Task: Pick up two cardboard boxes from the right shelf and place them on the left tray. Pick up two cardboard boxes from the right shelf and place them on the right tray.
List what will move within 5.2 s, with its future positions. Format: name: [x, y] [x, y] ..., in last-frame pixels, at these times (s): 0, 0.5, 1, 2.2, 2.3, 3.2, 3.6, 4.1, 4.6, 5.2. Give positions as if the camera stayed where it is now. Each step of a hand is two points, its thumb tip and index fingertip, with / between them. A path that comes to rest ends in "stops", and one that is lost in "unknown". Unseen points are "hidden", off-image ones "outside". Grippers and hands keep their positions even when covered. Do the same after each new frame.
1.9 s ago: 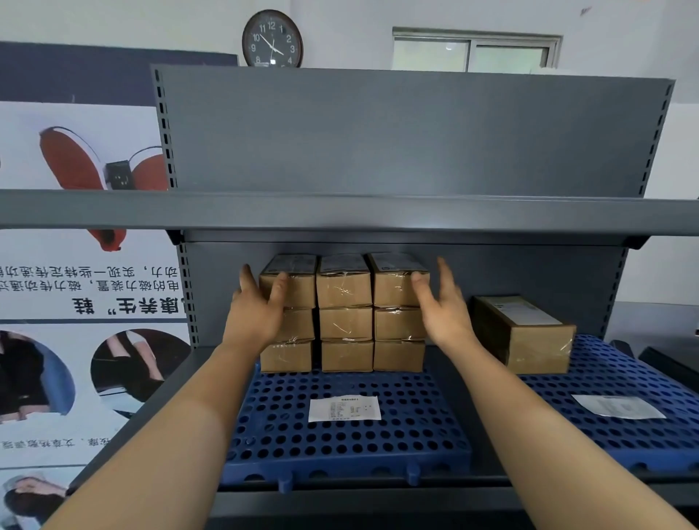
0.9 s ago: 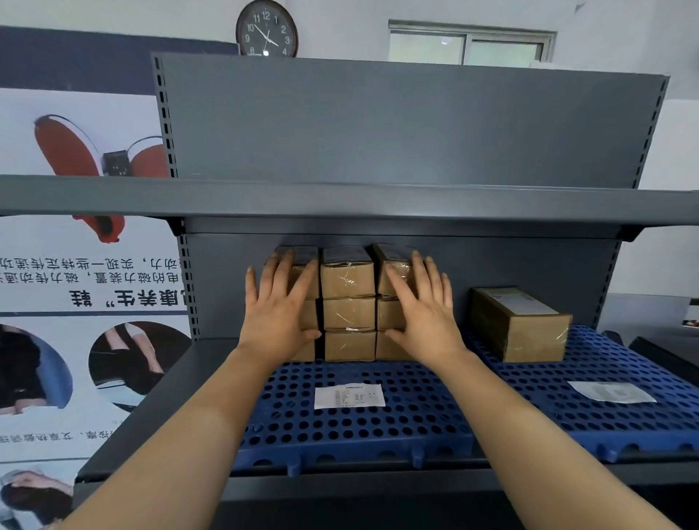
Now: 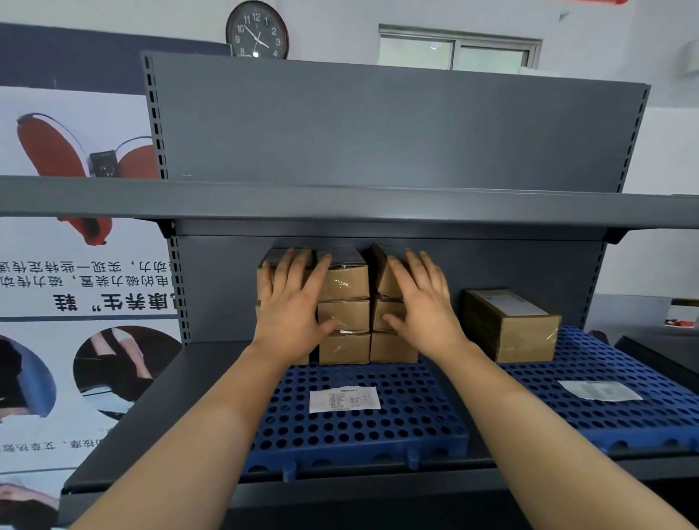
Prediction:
left hand: [338, 318]/[324, 252] [346, 313]/[330, 247] [344, 314]/[329, 252] [332, 304]/[309, 243] [330, 304]/[307, 243] [351, 309]/[332, 251] [490, 370]/[470, 306] unknown
right hand: [386, 312]/[391, 252] [392, 306]/[409, 253] [385, 299]/[395, 250] [388, 297]/[396, 249] [386, 297]/[396, 248] [386, 303]/[397, 251] [520, 385]/[532, 333] unknown

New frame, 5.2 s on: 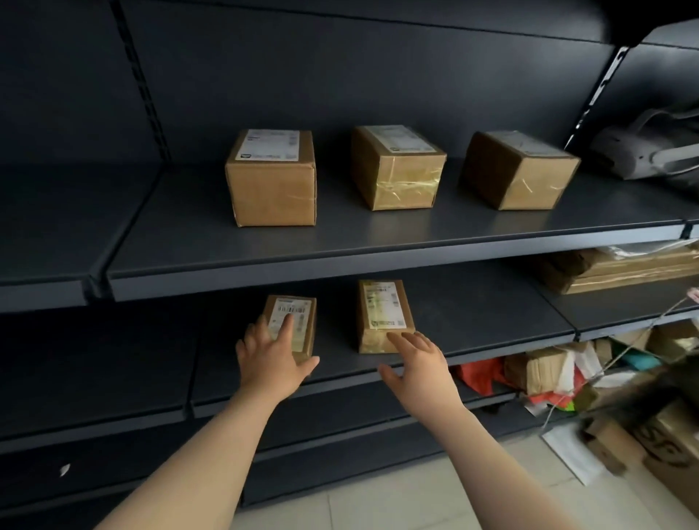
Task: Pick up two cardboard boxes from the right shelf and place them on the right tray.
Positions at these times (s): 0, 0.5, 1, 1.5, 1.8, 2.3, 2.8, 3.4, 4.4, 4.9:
cardboard box with blue-marked label: [289, 326] [291, 331] [296, 349] [282, 371] [232, 414] outside hidden hidden hidden hidden
cardboard box with yellowish taped label: [384, 315] [384, 315] [381, 311] [371, 329] [340, 354] [80, 464] hidden hidden hidden hidden
left hand: [319, 354]/[289, 310] [322, 353]/[290, 315] [335, 375]/[291, 334] [332, 398]/[274, 357] [302, 433]/[220, 406] outside unknown
right hand: [379, 362]/[387, 329] [383, 341]/[395, 313] [358, 324]/[387, 292] [360, 359]/[376, 313] [337, 405]/[347, 335] outside/[75, 421] unknown

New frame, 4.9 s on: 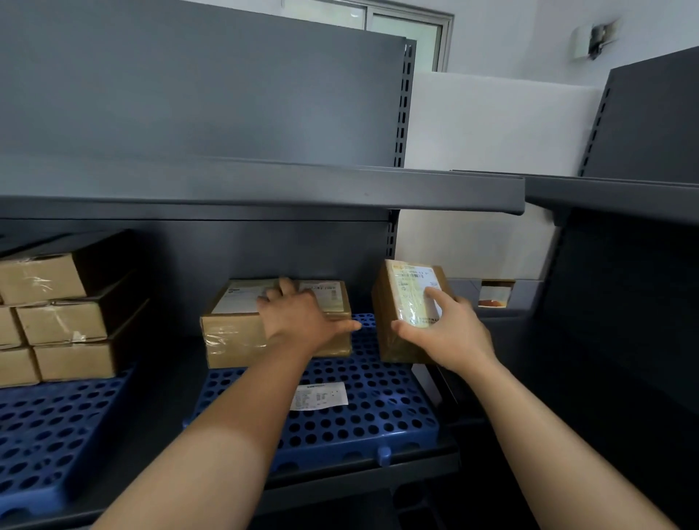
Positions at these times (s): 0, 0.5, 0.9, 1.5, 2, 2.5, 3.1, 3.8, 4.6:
cardboard box with yellowish taped label: [412, 308] [393, 305] [379, 311] [374, 309] [367, 310] [366, 323] stops
left hand: [360, 323]/[300, 301] [345, 325]/[298, 298] [313, 334]/[275, 294] [308, 329]/[278, 292] [314, 319]/[290, 280] [442, 433]/[419, 358] unknown
right hand: [392, 323]/[426, 285] [373, 313]/[405, 281] [354, 307]/[385, 286] [350, 299]/[382, 288] [355, 310]/[388, 280] [503, 455]/[527, 388] unknown

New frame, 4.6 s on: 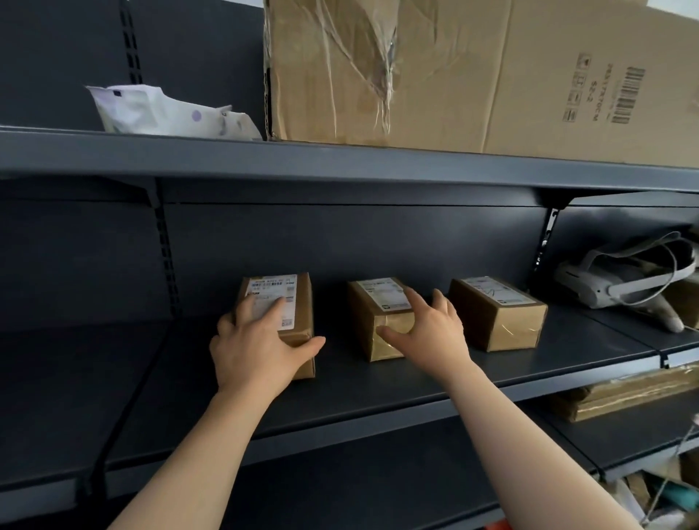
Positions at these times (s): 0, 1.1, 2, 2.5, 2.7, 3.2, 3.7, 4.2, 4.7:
plain cardboard box with white label: [277, 320] [195, 374] hidden hidden hidden hidden hidden hidden hidden
cardboard box with shiny yellow tape: [384, 317] [312, 310] hidden hidden hidden hidden hidden hidden hidden
left hand: [324, 335]/[283, 293] [287, 389]/[186, 353] unknown
right hand: [379, 322]/[408, 282] [304, 355]/[326, 287] unknown

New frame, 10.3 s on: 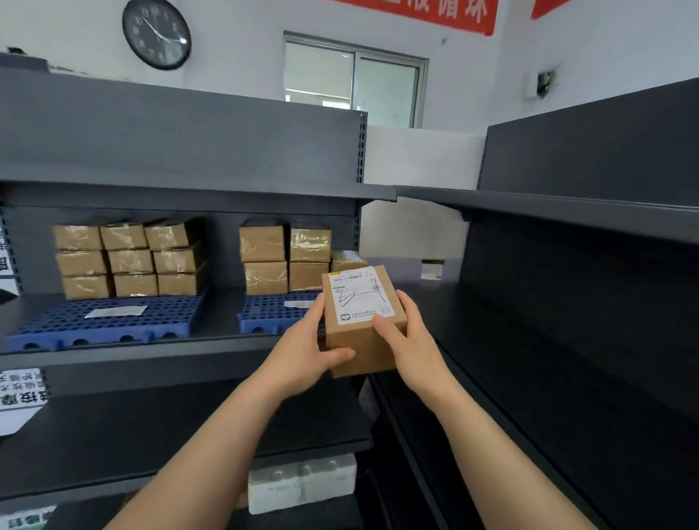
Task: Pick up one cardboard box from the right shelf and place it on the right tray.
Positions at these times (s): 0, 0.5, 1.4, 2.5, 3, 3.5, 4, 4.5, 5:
cardboard box with scribbled label: [363, 318] [361, 264] [355, 231] [350, 238] [346, 238] [346, 238] [344, 235] [346, 235] [339, 235]
left hand: [355, 349]/[331, 281] [349, 290]/[344, 251] [344, 244]/[337, 222] [296, 245]/[273, 217] [281, 254]/[251, 215] [277, 253]/[248, 214] [287, 258]/[269, 218] [288, 262]/[275, 223] [247, 260]/[228, 222]
right hand: [374, 312]/[388, 284] [369, 264]/[377, 247] [362, 227]/[368, 221] [366, 227]/[363, 234] [361, 226]/[360, 233] [356, 231]/[358, 237] [333, 248]/[366, 223] [324, 261]/[339, 227] [285, 260]/[293, 227]

